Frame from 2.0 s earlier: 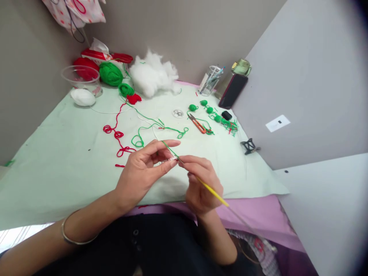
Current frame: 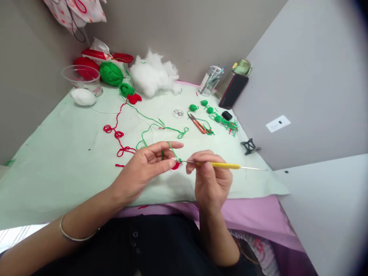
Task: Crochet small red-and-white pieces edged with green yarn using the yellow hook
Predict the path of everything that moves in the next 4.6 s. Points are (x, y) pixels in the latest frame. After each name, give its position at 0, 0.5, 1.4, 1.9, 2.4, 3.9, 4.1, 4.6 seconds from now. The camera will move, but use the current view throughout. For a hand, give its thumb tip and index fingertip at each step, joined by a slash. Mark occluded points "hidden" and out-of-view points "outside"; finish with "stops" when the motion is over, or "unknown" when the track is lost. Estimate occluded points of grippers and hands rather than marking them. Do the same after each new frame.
yellow crochet hook: (225, 166) (224, 166) (226, 169) (221, 192) (219, 173) hidden (220, 164) (211, 167)
green yarn strand: (171, 146) (161, 149) (168, 147) (166, 146) (175, 148) (168, 148) (166, 146) (171, 149)
left hand: (179, 160)/(183, 145) (178, 156)/(181, 150) (176, 160)/(181, 148) (178, 160)/(181, 145) (172, 145)/(188, 148) (175, 157)/(178, 146) (176, 159)/(178, 145) (179, 163)/(182, 146)
right hand: (204, 161)/(194, 160) (199, 159)/(191, 154) (202, 163)/(192, 161) (191, 175)/(181, 168) (197, 166)/(186, 163) unknown

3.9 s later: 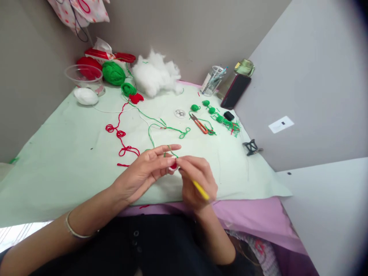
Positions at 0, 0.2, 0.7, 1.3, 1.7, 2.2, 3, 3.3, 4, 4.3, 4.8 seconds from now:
yellow crochet hook: hidden (223, 164) (214, 167) (209, 164) (216, 156) (224, 184) (227, 174) (227, 174) (228, 179) (225, 201) (203, 210)
small red-and-white crochet piece with green edging: (173, 165) (173, 164) (177, 167) (176, 166) (175, 165) (175, 163) (187, 169) (186, 170) (183, 175) (180, 169) (180, 164)
green yarn strand: (170, 148) (168, 146) (173, 148) (171, 149) (171, 148) (169, 147) (175, 147) (182, 150) (176, 146) (167, 148) (171, 145)
left hand: (177, 157)/(180, 146) (178, 158)/(180, 144) (180, 163)/(184, 146) (181, 160)/(183, 148) (178, 158)/(184, 149) (179, 160)/(182, 147) (177, 151)/(187, 147) (181, 147)/(196, 150) (180, 157)/(189, 153) (178, 161)/(185, 152) (184, 162)/(183, 146)

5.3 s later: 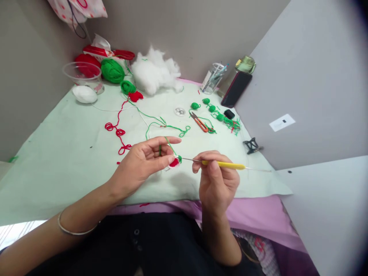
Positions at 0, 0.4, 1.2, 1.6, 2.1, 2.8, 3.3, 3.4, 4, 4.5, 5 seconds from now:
yellow crochet hook: (229, 165) (210, 181) (210, 170) (209, 167) (214, 162) (227, 167) (189, 198) (222, 183) (223, 165) (193, 194) (213, 165)
green yarn strand: (168, 143) (172, 145) (171, 143) (172, 145) (170, 143) (169, 144) (173, 149) (170, 146) (173, 145) (175, 148) (171, 145)
right hand: (211, 161)/(203, 160) (186, 163)/(180, 157) (184, 161)/(185, 156) (184, 158)/(187, 155) (197, 156)/(191, 152) (201, 162)/(191, 160) (181, 169)/(175, 163) (192, 166)/(184, 160) (201, 158)/(194, 158) (185, 165)/(178, 159) (190, 157)/(185, 155)

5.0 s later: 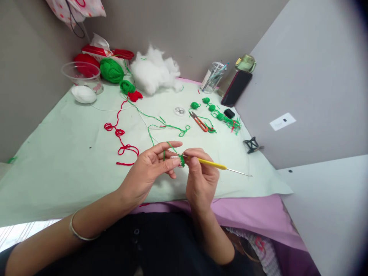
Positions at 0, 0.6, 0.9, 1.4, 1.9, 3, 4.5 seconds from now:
yellow crochet hook: (212, 164) (213, 168) (214, 165) (183, 165) (169, 150) (161, 159) (168, 158)
small red-and-white crochet piece with green edging: (179, 162) (185, 165) (189, 167) (166, 147) (158, 133) (151, 144) (152, 145)
orange thread snips: (200, 122) (200, 122) (200, 122) (200, 122) (196, 115) (167, 152) (167, 152)
green yarn strand: (170, 145) (176, 144) (168, 138) (161, 131) (152, 116) (144, 121) (146, 122)
left hand: (185, 159)/(184, 144) (184, 161)/(190, 143) (177, 154)/(179, 140) (176, 135)/(174, 137) (163, 121)/(161, 128) (155, 129)/(149, 138) (155, 135)/(151, 138)
right hand: (189, 157)/(185, 154) (190, 159)/(193, 156) (191, 159)/(194, 157) (178, 150)/(170, 141) (200, 120)/(196, 122) (175, 147)/(168, 167) (172, 156)/(164, 158)

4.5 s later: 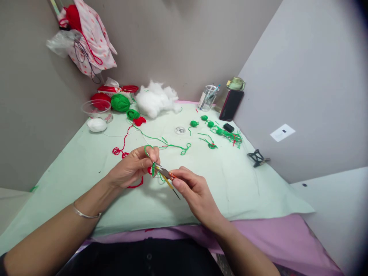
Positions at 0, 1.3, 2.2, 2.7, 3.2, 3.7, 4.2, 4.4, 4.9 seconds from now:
yellow crochet hook: (167, 181) (165, 167) (175, 184) (208, 179) (197, 184) (208, 178) (212, 170) (221, 188) (210, 201)
small red-and-white crochet piece with green edging: (152, 169) (151, 160) (160, 173) (178, 178) (176, 178) (178, 176) (176, 180) (176, 178) (179, 176)
orange thread snips: (167, 174) (204, 149) stops
green yarn strand: (146, 150) (148, 146) (154, 157) (165, 160) (165, 163) (167, 158) (168, 160) stops
left hand: (154, 160)/(152, 163) (157, 152)/(153, 150) (164, 161)/(162, 159) (178, 178)/(179, 161) (175, 169)/(181, 160) (178, 171)/(177, 154) (177, 171)/(180, 157) (178, 175)/(178, 157) (180, 173)/(180, 155)

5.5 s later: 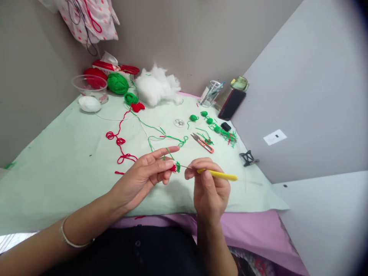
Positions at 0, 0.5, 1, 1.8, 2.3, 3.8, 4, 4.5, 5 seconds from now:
yellow crochet hook: (220, 175) (196, 196) (212, 167) (205, 197) (197, 197) (183, 145) (180, 144) (176, 145) (181, 149)
small red-and-white crochet piece with green edging: (175, 167) (176, 168) (180, 170) (177, 172) (177, 171) (163, 148) (163, 148) (165, 149) (166, 150)
orange thread snips: (204, 143) (204, 143) (204, 143) (204, 143) (204, 143) (204, 143) (200, 138) (189, 148) (185, 152)
green yarn strand: (168, 151) (176, 154) (171, 154) (170, 154) (177, 155) (163, 137) stops
left hand: (177, 159)/(179, 147) (180, 162)/(184, 151) (181, 165)/(185, 155) (179, 163)/(182, 151) (182, 161)/(186, 154) (169, 142)/(160, 147) (167, 142)/(159, 147) (168, 142)/(161, 146) (168, 143)/(163, 148)
right hand: (205, 170)/(194, 169) (185, 172)/(178, 163) (197, 164)/(190, 161) (187, 174)/(179, 166) (187, 173)/(180, 166) (204, 140)/(203, 140) (204, 144)/(200, 143) (187, 154)/(184, 148) (183, 155)/(183, 150)

